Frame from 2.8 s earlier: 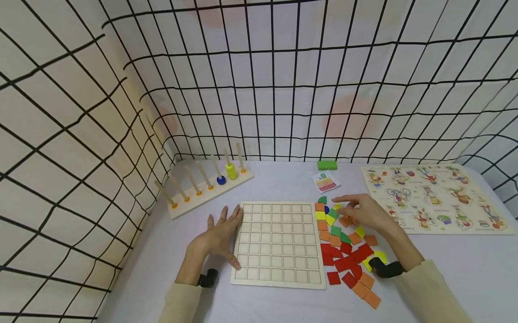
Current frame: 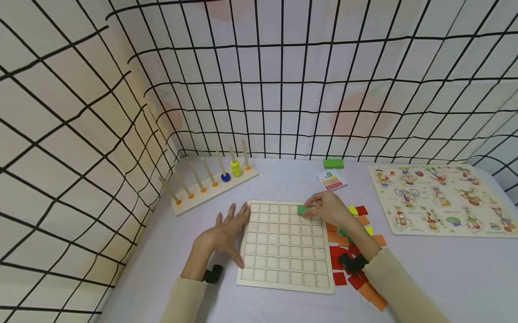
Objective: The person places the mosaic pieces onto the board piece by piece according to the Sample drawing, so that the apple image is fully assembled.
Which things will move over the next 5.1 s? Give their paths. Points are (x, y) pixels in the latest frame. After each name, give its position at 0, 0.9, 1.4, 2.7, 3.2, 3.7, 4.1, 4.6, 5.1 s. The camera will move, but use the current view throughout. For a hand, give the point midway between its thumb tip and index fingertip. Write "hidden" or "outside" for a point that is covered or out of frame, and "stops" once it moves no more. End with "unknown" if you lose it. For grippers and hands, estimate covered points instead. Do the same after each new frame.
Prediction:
green quarter-circle tile: (329, 199) (329, 199) (329, 199) (336, 204) (336, 204) (334, 201) (300, 206) (288, 209) (286, 209)
right hand: (307, 210) (300, 208) (333, 204) (341, 203) (341, 204) (337, 201) (304, 206) (292, 209) (290, 209)

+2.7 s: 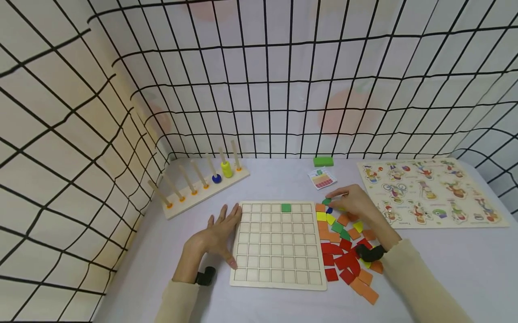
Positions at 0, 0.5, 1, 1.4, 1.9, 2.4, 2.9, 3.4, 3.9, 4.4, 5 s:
green quarter-circle tile: (326, 202) (326, 202) (324, 198) (290, 205) (279, 208) stops
right hand: (330, 201) (330, 202) (327, 199) (294, 205) (283, 208) (281, 208) (281, 208) (284, 204) (324, 204) (346, 229) (350, 233)

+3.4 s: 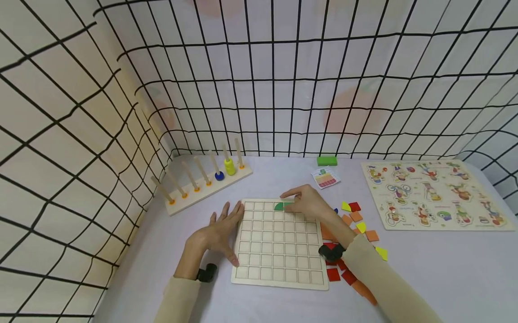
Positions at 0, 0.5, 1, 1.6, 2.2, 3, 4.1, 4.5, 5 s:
right hand: (287, 203) (328, 204) (349, 229) (353, 233) (353, 234) (358, 237) (352, 233) (350, 233) (345, 229)

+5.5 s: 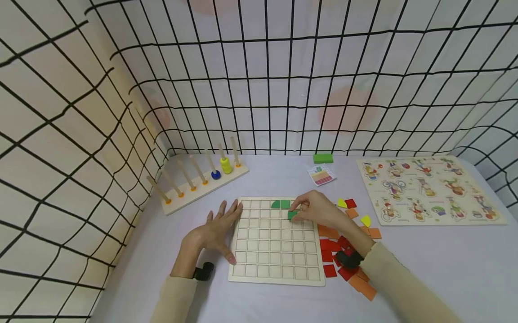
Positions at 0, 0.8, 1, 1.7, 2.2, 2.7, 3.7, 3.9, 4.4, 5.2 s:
green square tile: (334, 221) (334, 221) (334, 221) (334, 221) (334, 221) (334, 221) (340, 223) (342, 222) (293, 215) (277, 214)
right hand: (294, 217) (287, 213) (292, 208) (336, 206) (335, 206) (342, 213) (343, 221) (344, 220) (296, 216) (282, 214)

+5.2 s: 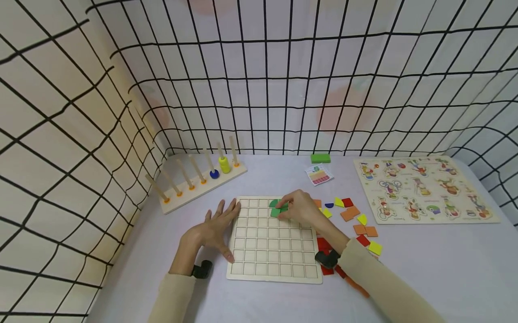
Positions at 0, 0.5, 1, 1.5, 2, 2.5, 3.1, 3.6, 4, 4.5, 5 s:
yellow quarter-circle tile: (338, 202) (338, 202) (338, 202) (338, 202) (338, 203) (338, 204) (339, 204) (338, 206) (318, 210) (296, 220) (295, 221)
right hand: (280, 213) (278, 212) (298, 205) (341, 206) (340, 203) (340, 204) (341, 206) (340, 207) (321, 210) (298, 221) (297, 222)

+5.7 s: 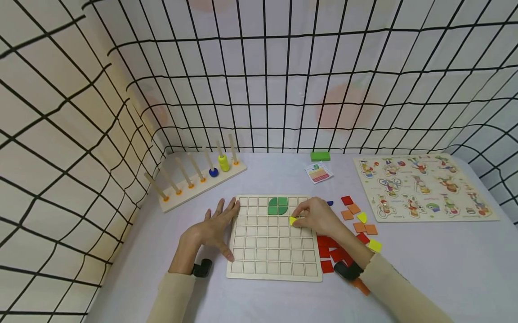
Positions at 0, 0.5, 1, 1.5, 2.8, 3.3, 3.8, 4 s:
blue semicircle tile: (330, 203) (330, 203) (330, 203) (329, 204) (279, 208) (263, 210) stops
right hand: (296, 221) (306, 214) (341, 208) (334, 205) (284, 209) (267, 213) stops

